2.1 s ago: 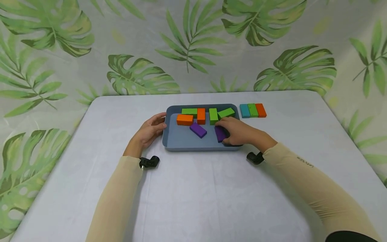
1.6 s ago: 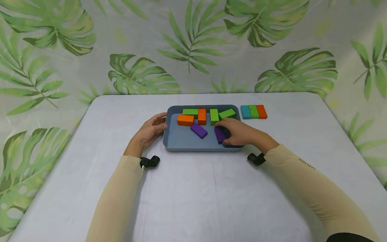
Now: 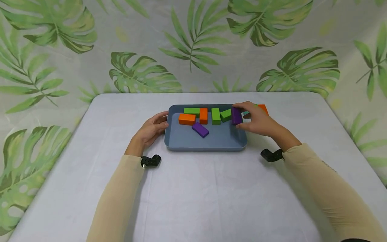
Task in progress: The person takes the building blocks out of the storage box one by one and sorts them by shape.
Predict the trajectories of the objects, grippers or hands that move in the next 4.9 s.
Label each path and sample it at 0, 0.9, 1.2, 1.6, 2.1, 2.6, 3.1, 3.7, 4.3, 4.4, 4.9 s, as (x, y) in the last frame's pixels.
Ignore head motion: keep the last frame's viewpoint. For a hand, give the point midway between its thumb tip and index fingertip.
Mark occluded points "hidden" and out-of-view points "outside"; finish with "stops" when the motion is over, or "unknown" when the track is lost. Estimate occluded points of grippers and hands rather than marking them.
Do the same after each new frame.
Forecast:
flat purple block: (236, 116) (277, 102) (283, 104) (279, 108) (273, 110) (272, 111) stops
right hand: (237, 116) (274, 102) (278, 104) (276, 108) (274, 109) (272, 111) (270, 111) (271, 107) (241, 100) (237, 101) (220, 119)

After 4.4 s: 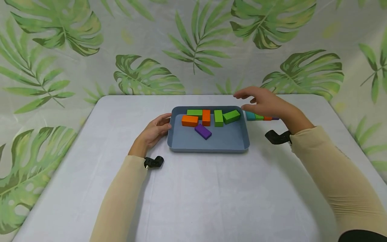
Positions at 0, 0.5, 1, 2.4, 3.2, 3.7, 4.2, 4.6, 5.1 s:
flat purple block: (203, 132) (203, 132) (203, 132) (195, 136) (200, 136) (203, 137) (209, 130) (224, 122) (231, 115)
right hand: (240, 103) (223, 120) (208, 126) (199, 137) (200, 137) (202, 138) (208, 130) (222, 122) (230, 116)

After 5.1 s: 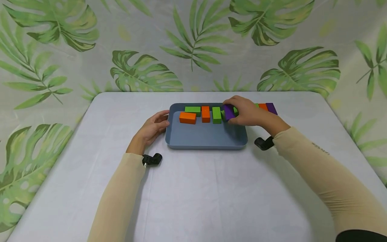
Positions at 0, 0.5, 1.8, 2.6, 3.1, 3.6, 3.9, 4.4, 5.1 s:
flat purple block: (229, 112) (244, 104) (281, 103) (278, 108) stops
right hand: (228, 113) (242, 105) (279, 103) (279, 109) (278, 109) (278, 109) (278, 106) (270, 88) (216, 104)

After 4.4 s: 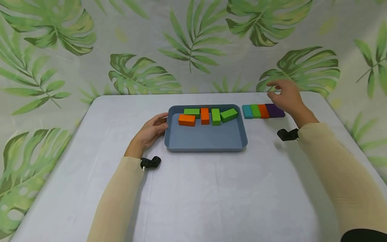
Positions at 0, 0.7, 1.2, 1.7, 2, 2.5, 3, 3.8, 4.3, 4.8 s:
thick orange block: (205, 116) (205, 116) (205, 116) (205, 116) (205, 116) (205, 117) (205, 118) (205, 115) (207, 106) (222, 99)
right hand: (269, 89) (215, 106) (204, 109) (205, 112) (205, 116) (205, 117) (205, 118) (205, 115) (207, 106) (222, 99)

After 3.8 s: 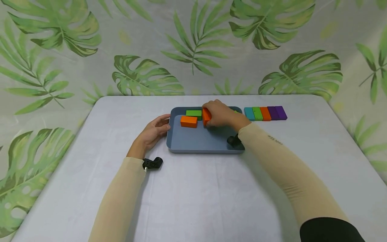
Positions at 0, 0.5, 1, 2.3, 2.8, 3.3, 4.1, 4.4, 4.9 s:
thick orange block: (207, 117) (210, 108) (224, 101) (267, 124) (260, 134) (257, 137) stops
right hand: (207, 116) (210, 107) (225, 101) (264, 125) (258, 134) (256, 137) (255, 136) (256, 134) (252, 120)

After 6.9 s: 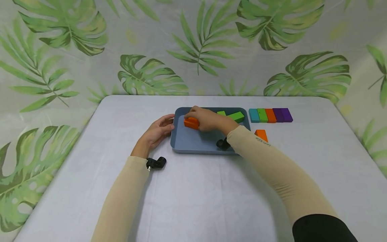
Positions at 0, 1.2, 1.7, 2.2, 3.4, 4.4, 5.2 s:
thick orange block: (192, 123) (185, 127) (186, 126) (186, 124) (236, 106) (281, 124) (277, 135)
right hand: (194, 123) (188, 125) (184, 127) (185, 124) (235, 105) (278, 124) (276, 133)

